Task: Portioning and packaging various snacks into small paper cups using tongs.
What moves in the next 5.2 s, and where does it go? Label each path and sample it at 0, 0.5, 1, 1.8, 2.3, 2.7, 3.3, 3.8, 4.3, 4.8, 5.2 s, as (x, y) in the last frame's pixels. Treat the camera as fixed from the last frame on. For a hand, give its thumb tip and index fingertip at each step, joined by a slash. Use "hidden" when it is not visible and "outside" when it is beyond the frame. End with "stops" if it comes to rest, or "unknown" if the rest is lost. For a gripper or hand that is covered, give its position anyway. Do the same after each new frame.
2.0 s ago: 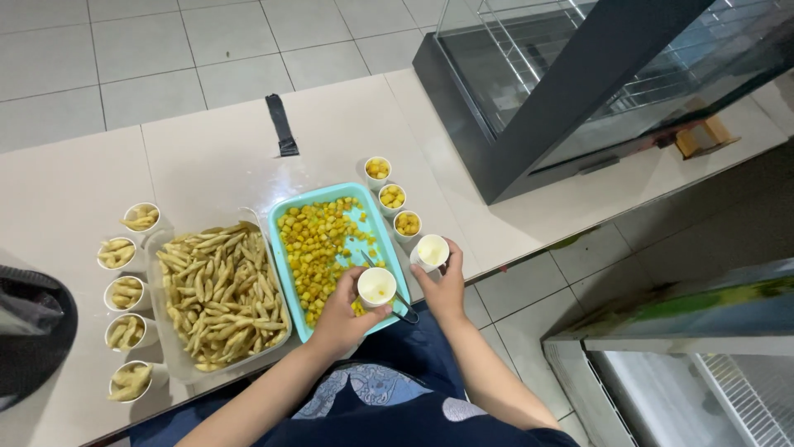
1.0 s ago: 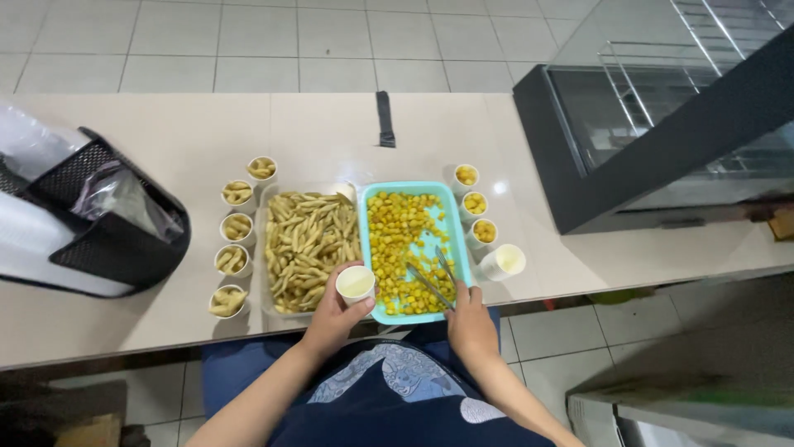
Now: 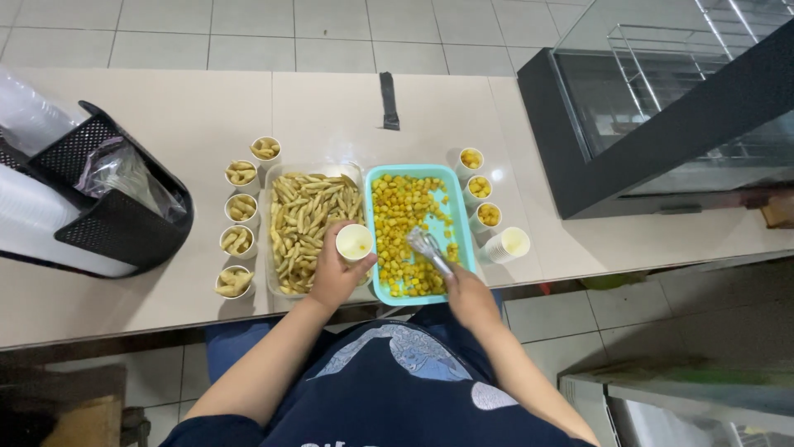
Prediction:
white paper cup: (354, 245) (357, 249) (361, 251) (356, 248) (359, 256) stops
metal tongs: (432, 253) (447, 241) (422, 214) (437, 252) (422, 249) (414, 236) (448, 227) (425, 219) (424, 234) (444, 263) (417, 250)
left hand: (375, 257)/(351, 225) (378, 260)/(352, 230) (382, 266)/(355, 233) (376, 259)/(351, 228) (377, 269)/(357, 237) stops
right hand: (452, 275)/(456, 262) (463, 262)/(458, 267) (434, 233)/(433, 226) (464, 270)/(461, 273) (448, 265)/(449, 268) (434, 256)/(432, 253) (463, 252)/(469, 237) (441, 239)/(438, 245) (443, 254)/(445, 238) (467, 275)/(469, 275) (432, 258)/(427, 272)

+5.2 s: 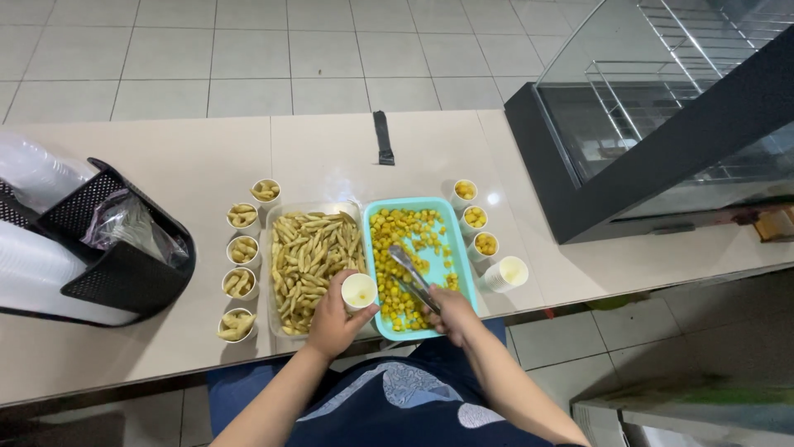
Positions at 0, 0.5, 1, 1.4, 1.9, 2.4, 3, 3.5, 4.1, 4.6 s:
metal tongs: (416, 281) (439, 271) (448, 273) (413, 260) (453, 272) (416, 239) (446, 268) (411, 283) (444, 255) (418, 279)
right hand: (431, 288)/(427, 302) (461, 280)/(448, 286) (467, 290)/(468, 292) (430, 275)/(432, 264) (469, 291)/(470, 295) (430, 257)/(430, 256) (464, 292)/(467, 276) (430, 292)/(426, 308) (465, 279)/(457, 289) (435, 297)/(436, 282)

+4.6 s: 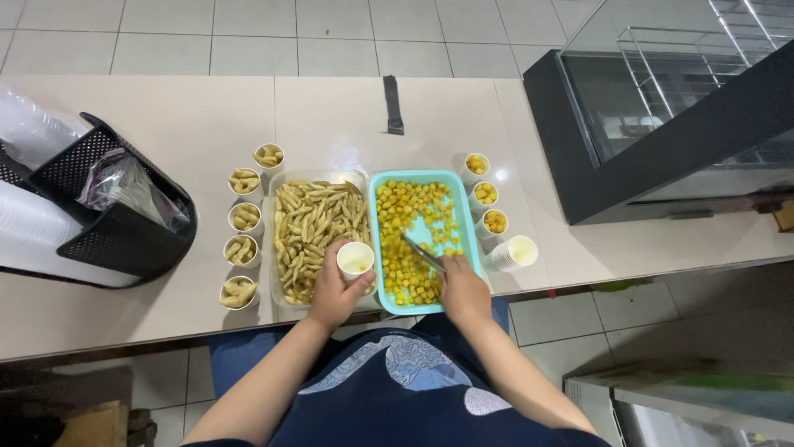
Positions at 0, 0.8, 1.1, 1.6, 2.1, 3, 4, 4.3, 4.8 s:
white paper cup: (355, 261) (355, 259) (358, 259) (355, 261) (358, 261) (381, 237) (365, 252) stops
metal tongs: (424, 255) (430, 243) (441, 241) (429, 235) (427, 233) (441, 229) (435, 261) (460, 254) (417, 264)
left hand: (372, 273)/(350, 242) (373, 271)/(347, 240) (376, 272)/(353, 240) (374, 272)/(350, 242) (375, 273)/(351, 242) (398, 252)/(375, 220) (384, 262)/(359, 232) stops
right hand: (441, 273)/(443, 258) (449, 262)/(452, 246) (459, 259)/(465, 242) (444, 255)/(448, 241) (442, 257)/(445, 243) (464, 261)/(466, 244) (454, 280)/(458, 270) (481, 270)/(483, 263) (440, 276)/(439, 288)

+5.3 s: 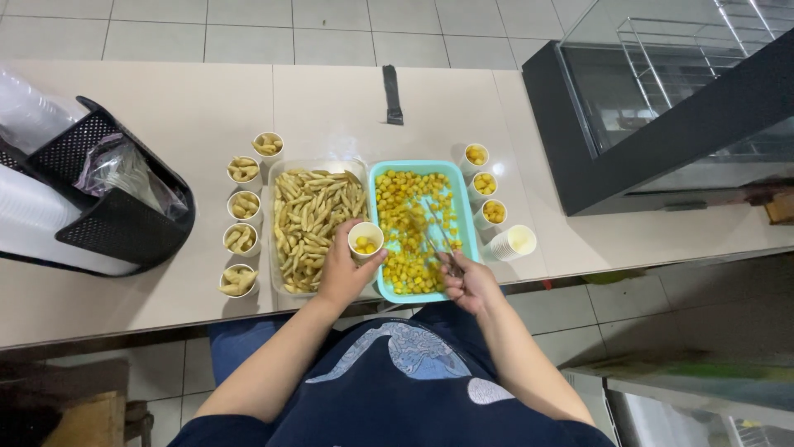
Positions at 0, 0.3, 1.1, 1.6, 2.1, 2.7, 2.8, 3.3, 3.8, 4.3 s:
metal tongs: (440, 243) (451, 224) (434, 230) (422, 199) (428, 229) (411, 256) (407, 250) (418, 267) (426, 265) (427, 238)
right hand: (456, 252)/(439, 257) (465, 248)/(463, 246) (448, 255)/(452, 240) (438, 219)/(439, 205) (454, 250)/(447, 233) (438, 263)/(437, 261) (428, 261)/(428, 257) (445, 263)/(446, 266) (452, 262)/(454, 266) (449, 251)/(449, 253)

